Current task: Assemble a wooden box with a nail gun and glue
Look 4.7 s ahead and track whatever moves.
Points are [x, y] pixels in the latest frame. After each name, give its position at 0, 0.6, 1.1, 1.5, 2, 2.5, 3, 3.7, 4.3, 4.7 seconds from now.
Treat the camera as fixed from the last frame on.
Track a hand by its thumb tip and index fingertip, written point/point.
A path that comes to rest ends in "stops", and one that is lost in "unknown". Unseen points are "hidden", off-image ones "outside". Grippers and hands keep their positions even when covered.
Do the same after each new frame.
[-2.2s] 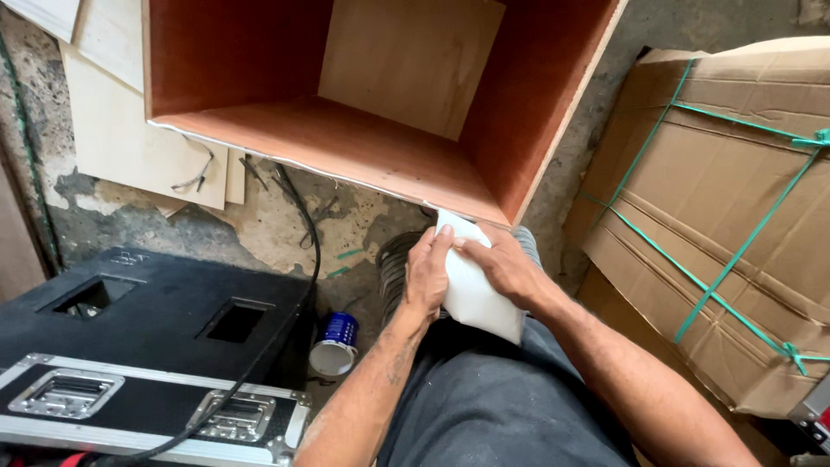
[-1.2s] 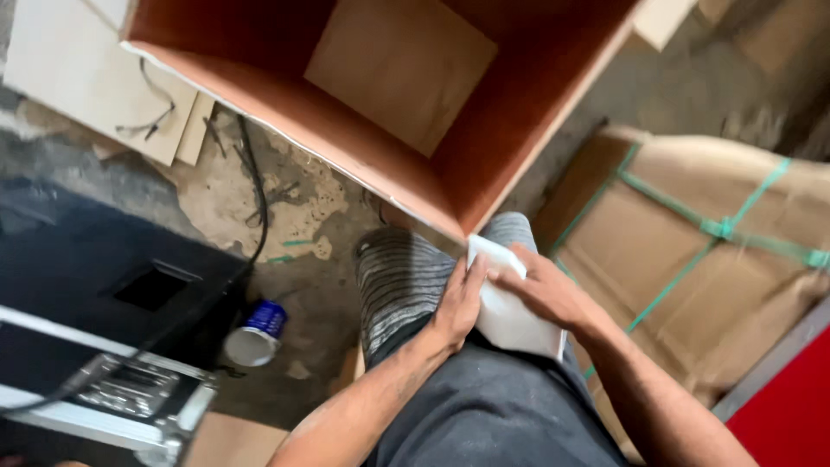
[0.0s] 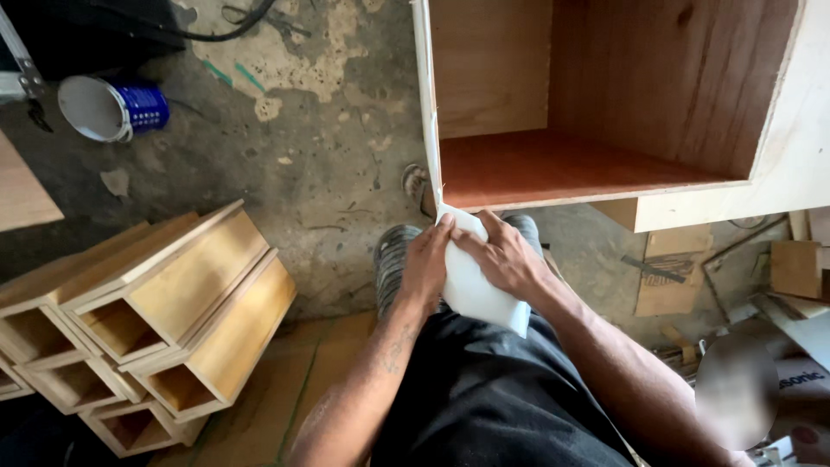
white plastic glue bag: [477, 275] [504, 279] [502, 275] [534, 274] [577, 272] [627, 264] [677, 263] [746, 261] [790, 263] [794, 258]
left hand: [455, 218]/[464, 239] [474, 226]/[485, 244] [473, 224]/[485, 239] [502, 221]/[511, 238] [552, 214]/[558, 236] [605, 209]/[609, 229] [653, 206]/[652, 230] [731, 199]/[724, 227] [783, 196]/[763, 231] [639, 182]/[610, 188]
right hand: [456, 233]/[470, 240] [479, 241]/[493, 244] [471, 234]/[486, 241] [506, 235]/[516, 241] [551, 232]/[554, 238] [611, 229]/[616, 238] [661, 224]/[657, 234] [733, 220]/[720, 230] [778, 219]/[758, 226] [808, 227]/[791, 217]

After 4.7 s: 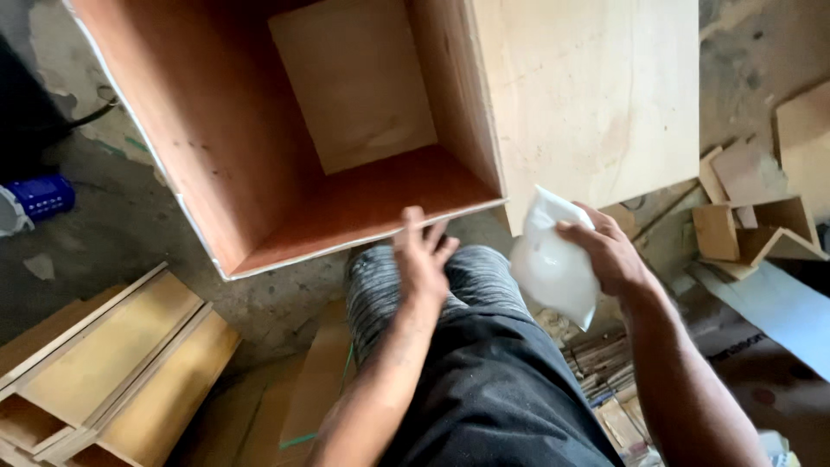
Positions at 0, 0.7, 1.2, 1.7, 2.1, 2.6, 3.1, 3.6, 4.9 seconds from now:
white plastic glue bag: [555, 259] [525, 262] [490, 260] [336, 345] [279, 362] [287, 360] [296, 349] [297, 334] [353, 254]
open plywood box with reddish interior: [324, 104] [308, 86] [301, 85] [230, 139] [189, 182] [198, 174] stops
left hand: [409, 209]/[414, 211] [270, 225]/[293, 217] [239, 235]/[278, 222] outside/[27, 254] [152, 362]/[179, 338] [246, 348]/[264, 332] [266, 333]/[280, 324] [252, 322]/[262, 317] [291, 235]/[300, 236]
right hand: [556, 230]/[552, 219] [542, 241]/[535, 221] [494, 238]/[498, 221] [322, 334]/[318, 315] [261, 364]/[264, 348] [244, 372]/[258, 355] [241, 366]/[260, 346] [258, 340]/[273, 318] [326, 249]/[335, 238]

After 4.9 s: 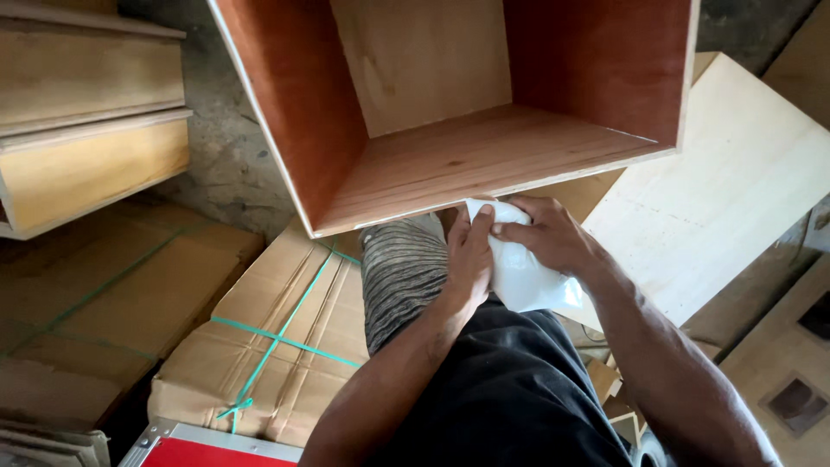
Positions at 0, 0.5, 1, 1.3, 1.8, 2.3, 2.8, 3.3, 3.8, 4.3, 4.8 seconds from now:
white plastic glue bag: [523, 259] [568, 252] [605, 244] [632, 241] [670, 236] [692, 235] [449, 283] [374, 289] [386, 288] [525, 263] [654, 238]
open plywood box with reddish interior: [454, 71] [454, 71] [454, 71] [454, 71] [454, 71] [454, 71] [454, 71] [454, 71] [454, 71] [454, 71] [418, 51]
left hand: [493, 202]/[496, 208] [542, 195]/[546, 197] [583, 188]/[584, 185] [614, 184]/[612, 177] [657, 173]/[654, 171] [703, 173]/[691, 179] [413, 229]/[412, 216] [337, 242]/[350, 230] [348, 235]/[359, 238] [394, 242]/[371, 214] [354, 231]/[343, 222]
right hand: [495, 232]/[498, 226] [538, 224]/[542, 221] [583, 218]/[581, 211] [609, 212]/[607, 205] [651, 204]/[646, 194] [690, 202]/[687, 195] [421, 261]/[428, 244] [336, 269]/[354, 261] [357, 263]/[370, 252] [523, 252]/[557, 204] [658, 217]/[646, 148]

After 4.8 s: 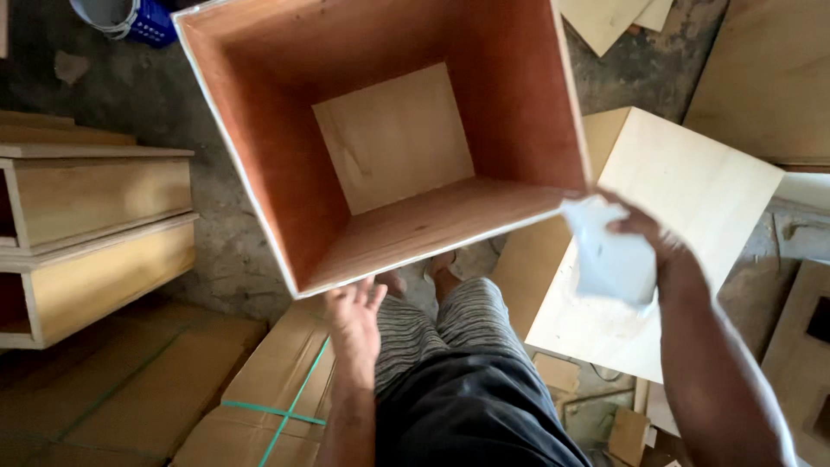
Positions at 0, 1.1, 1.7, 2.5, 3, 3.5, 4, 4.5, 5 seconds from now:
white plastic glue bag: [612, 253] [580, 146] [637, 324] [423, 297] [408, 292] [418, 293] [448, 298] [487, 305] [524, 314]
open plywood box with reddish interior: [389, 136] [352, 147] [519, 114] [518, 157] stops
left hand: [354, 288]/[343, 282] [211, 303]/[248, 254] [349, 47]/[375, 49] [390, 250]/[399, 240] [384, 240]/[394, 246] [396, 239]/[405, 242] [426, 246]/[434, 247] [465, 256]/[469, 255] [504, 263]/[507, 263]
right hand: [608, 234]/[587, 182] [582, 120]/[538, 83] [663, 308]/[631, 253] [393, 275]/[401, 266] [392, 258]/[402, 259] [396, 258]/[405, 256] [431, 266]/[435, 262] [474, 273]/[480, 274] [509, 279]/[511, 277]

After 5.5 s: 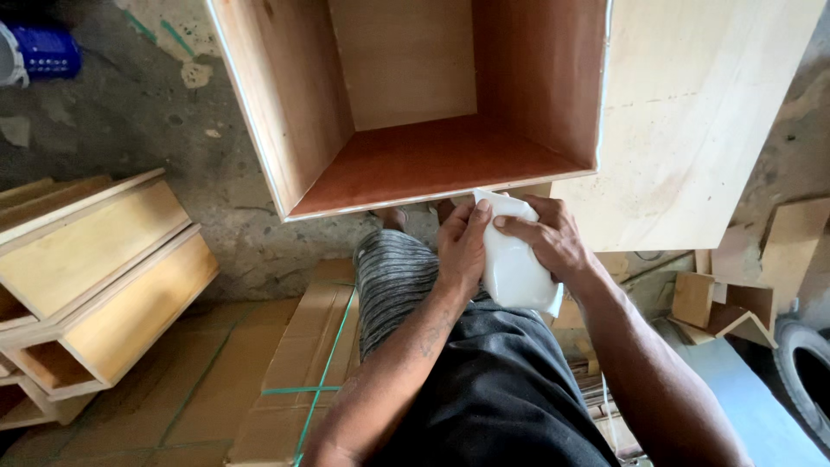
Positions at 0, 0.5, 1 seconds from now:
white plastic glue bag: [519, 254] [554, 252] [590, 251]
left hand: [488, 202]/[493, 204] [535, 195]/[539, 196] [569, 191]/[573, 190]
right hand: [493, 226]/[497, 221] [535, 226]/[537, 220] [572, 219]/[573, 212]

